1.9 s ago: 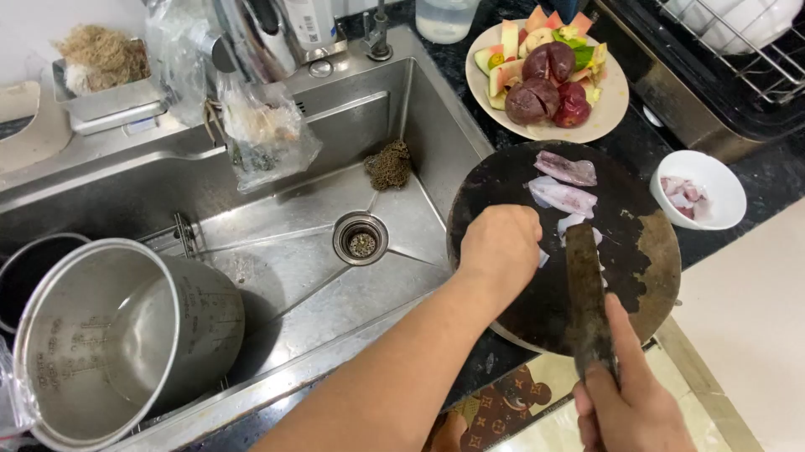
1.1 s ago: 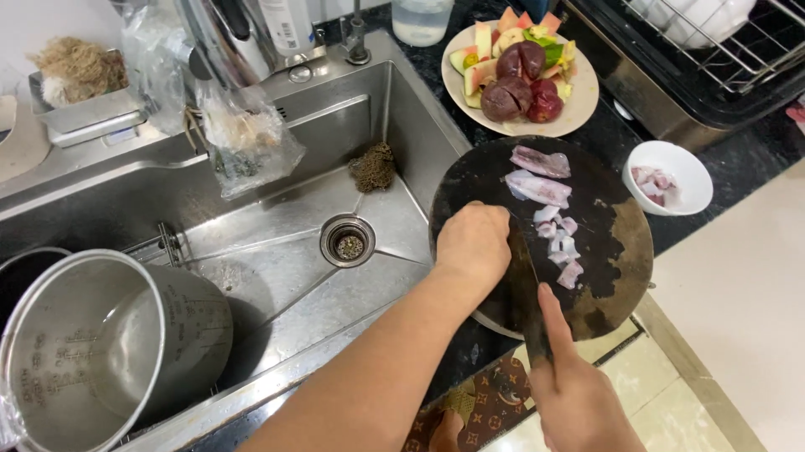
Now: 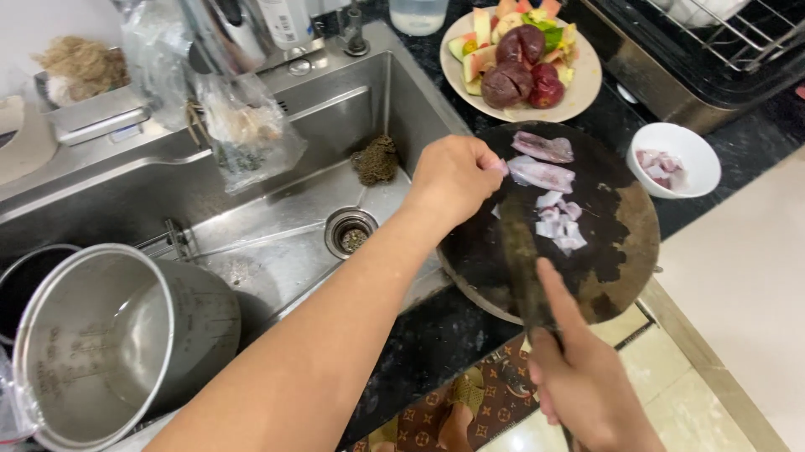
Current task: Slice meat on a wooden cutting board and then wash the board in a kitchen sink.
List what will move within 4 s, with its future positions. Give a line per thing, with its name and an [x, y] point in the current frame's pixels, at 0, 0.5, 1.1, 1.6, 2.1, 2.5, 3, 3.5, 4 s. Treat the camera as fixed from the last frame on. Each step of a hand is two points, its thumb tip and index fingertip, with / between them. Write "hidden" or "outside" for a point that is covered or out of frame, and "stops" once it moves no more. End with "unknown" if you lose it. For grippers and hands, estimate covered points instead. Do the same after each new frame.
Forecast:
large kitchen knife with wooden handle: [533, 305] [550, 297] [521, 297] [586, 303] [595, 309] [590, 308] [718, 234] [722, 242] [572, 303]
bunch of chopped squid bits: [560, 223] [560, 223] [560, 223] [560, 223] [574, 215] [587, 205] [724, 115] hidden hidden
pale white squid piece: [542, 175] [542, 175] [542, 175] [542, 175] [542, 175] [542, 175] [542, 175] [542, 175] [542, 156]
left hand: [501, 172]/[493, 174] [493, 219]/[496, 217] [484, 223]/[488, 222] [516, 207]/[521, 196] [557, 247]/[567, 210] [568, 226]/[583, 192] [704, 140]/[705, 134] [602, 131]/[614, 110] [522, 162]/[535, 139]
right hand: [535, 341]/[545, 276] [548, 338]/[569, 272] [527, 327]/[536, 257] [583, 333]/[607, 281] [595, 328]/[615, 281] [585, 316]/[607, 269] [715, 241]/[741, 179] [718, 255]/[757, 186] [557, 322]/[569, 272]

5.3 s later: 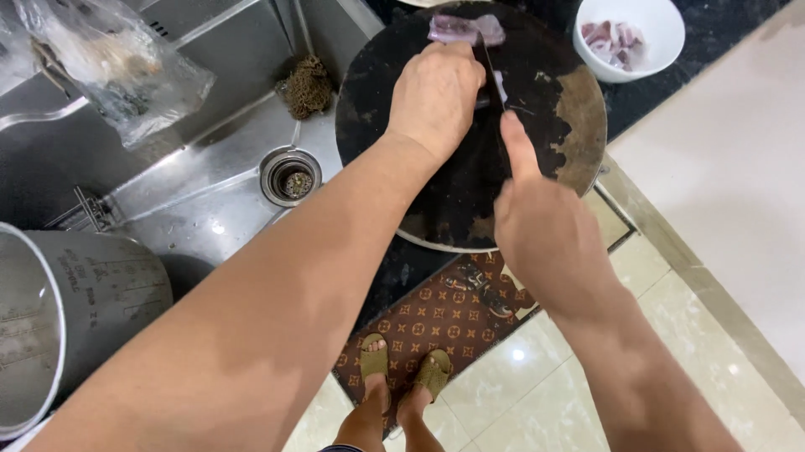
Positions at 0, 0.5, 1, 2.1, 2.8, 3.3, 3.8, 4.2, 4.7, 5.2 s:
large kitchen knife with wooden handle: [509, 169] [545, 204] [503, 197] [531, 201] [501, 213] [489, 207] [510, 230] [518, 228] [513, 225] [474, 233]
pale white squid piece: [493, 88] [482, 90] [486, 92] [477, 102] [487, 104] [485, 105] [477, 102] [490, 105] [472, 110] [480, 105]
left hand: [465, 87]/[474, 86] [467, 87]/[472, 88] [461, 93]/[467, 92] [456, 98]/[467, 98] [454, 101]/[462, 100] [443, 107]/[453, 101] [445, 115]/[448, 105] [462, 122]/[453, 103] [429, 123]/[432, 121] [421, 129]/[431, 124]
right hand: [512, 187]/[520, 117] [545, 225]/[548, 162] [505, 212]/[515, 148] [528, 233]/[547, 165] [505, 243]/[520, 176] [495, 238]/[511, 169] [517, 258]/[526, 200] [524, 262]/[535, 192] [514, 257]/[529, 185] [479, 265]/[492, 197]

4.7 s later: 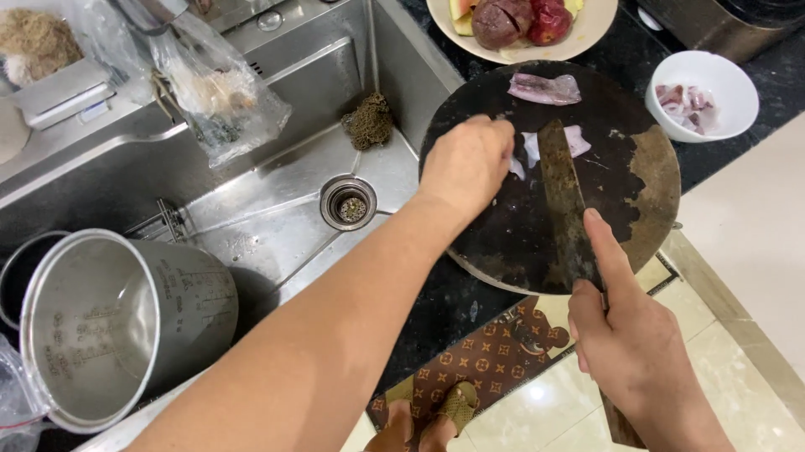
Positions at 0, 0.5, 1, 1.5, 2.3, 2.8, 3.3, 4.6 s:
large kitchen knife with wooden handle: [579, 264] [538, 267] [552, 290] [529, 300] [584, 265] [578, 267] [564, 262] [575, 315]
pale white squid piece: [541, 147] [548, 143] [548, 143] [562, 133] [545, 155] [541, 155] [553, 150] [553, 147]
left hand: [499, 156]/[502, 154] [488, 161]/[497, 157] [499, 141]/[498, 140] [545, 136]/[535, 142] [521, 173]/[522, 164] [509, 186]/[507, 178] [499, 200]/[500, 186] [529, 143]/[541, 149]
right hand: [581, 296]/[596, 226] [543, 300]/[557, 233] [566, 327]/[571, 261] [536, 328]/[538, 254] [589, 300]/[613, 234] [580, 297]/[600, 230] [571, 291]/[582, 221] [586, 346]/[597, 276]

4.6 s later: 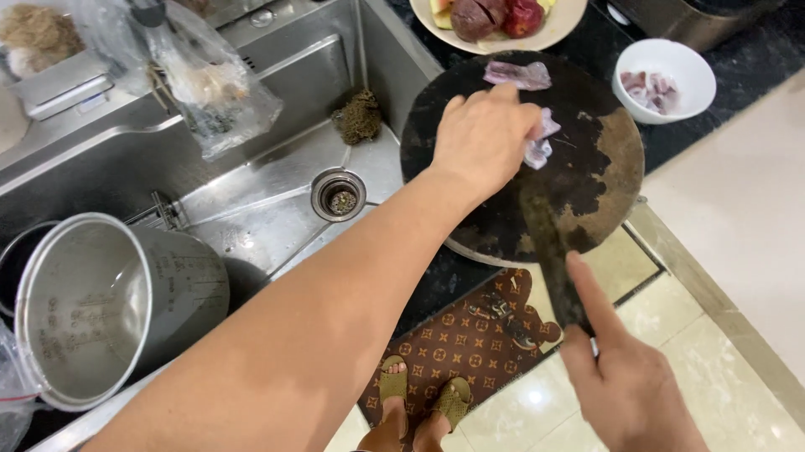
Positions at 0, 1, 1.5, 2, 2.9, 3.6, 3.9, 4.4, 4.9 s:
large kitchen knife with wooden handle: [565, 301] [566, 259] [528, 236] [545, 294] [552, 264] [546, 278] [532, 239] [573, 288] [573, 291]
pale white squid piece: [541, 138] [545, 140] [541, 145] [553, 154] [540, 159] [553, 157] stops
left hand: [518, 135]/[529, 140] [514, 169]/[512, 156] [501, 166]/[499, 159] [547, 131]/[556, 111] [498, 155]/[500, 156] [493, 175]/[495, 170] [490, 177]/[498, 174] [492, 184]/[487, 162] [511, 190]/[498, 171]
right hand: [575, 331]/[586, 263] [567, 295]/[585, 233] [529, 255]/[544, 185] [550, 327]/[562, 254] [556, 292]/[570, 228] [554, 311]/[566, 243] [530, 272]/[537, 202] [584, 323]/[592, 262] [579, 323]/[595, 259]

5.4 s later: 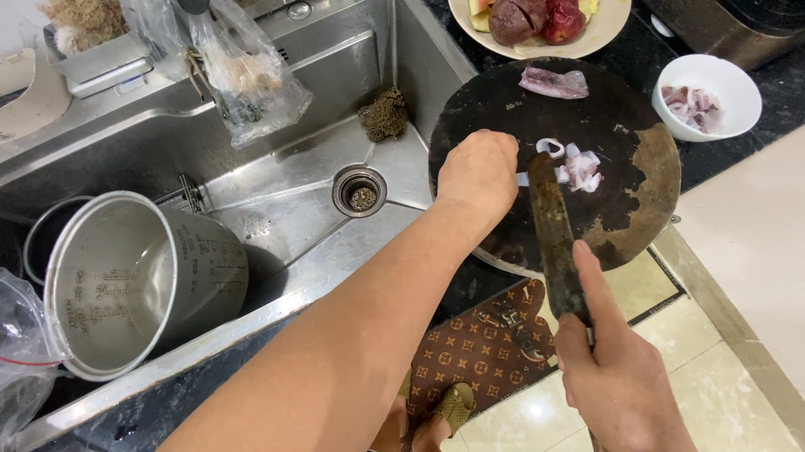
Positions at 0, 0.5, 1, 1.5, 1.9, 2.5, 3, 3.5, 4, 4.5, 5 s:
large kitchen knife with wooden handle: [566, 291] [554, 285] [527, 286] [596, 274] [570, 283] [571, 285] [561, 290] [558, 289] [638, 258] [582, 265] [689, 210]
pale white squid piece: [575, 167] [575, 167] [575, 167] [575, 167] [575, 167] [575, 167] [575, 167] [575, 167] [595, 151] [588, 139] [735, 58]
left hand: [493, 175]/[505, 165] [503, 153]/[506, 146] [560, 133]/[556, 130] [521, 151]/[516, 150] [525, 177]/[530, 173] [526, 178]/[521, 175] [505, 173]/[512, 169] [503, 167]/[501, 162] [587, 192]/[569, 147] [565, 178]/[569, 153] [713, 119]/[719, 74]
right hand: [568, 326]/[588, 260] [567, 323]/[574, 250] [536, 321]/[541, 252] [601, 310]/[622, 247] [575, 317]/[595, 250] [578, 321]/[597, 256] [571, 326]/[588, 259] [568, 328]/[578, 267] [637, 287]/[652, 220] [568, 290]/[603, 243] [669, 236]/[729, 189]

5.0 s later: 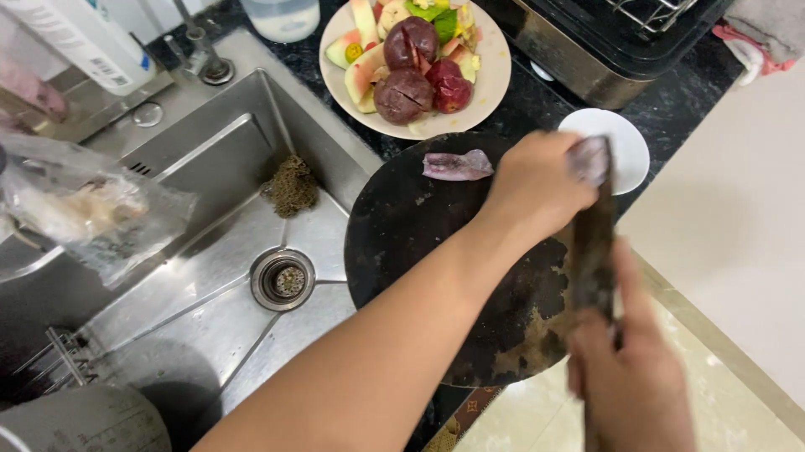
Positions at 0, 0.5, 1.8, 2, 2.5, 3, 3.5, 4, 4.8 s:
large kitchen knife with wooden handle: [594, 295] [653, 266] [549, 375] [550, 349] [539, 377] [535, 374] [495, 329] [535, 358] [498, 353]
purplish squid piece: [457, 164] [457, 164] [457, 164] [457, 164] [458, 182] [458, 258] [454, 255] [450, 252] [441, 258]
left hand: [590, 194]/[583, 147] [534, 226]/[541, 233] [513, 101]/[515, 102] [437, 146]/[450, 136] [432, 197]/[444, 183] [444, 269]/[456, 255] [436, 261]/[449, 257] [429, 261]/[438, 250] [430, 258]/[430, 248]
right hand: [582, 330]/[622, 265] [649, 292]/[691, 227] [542, 414]/[571, 360] [542, 407]/[557, 352] [534, 420]/[549, 362] [539, 428]/[559, 357] [502, 377]/[513, 300] [537, 405]/[552, 335] [502, 401]/[507, 318]

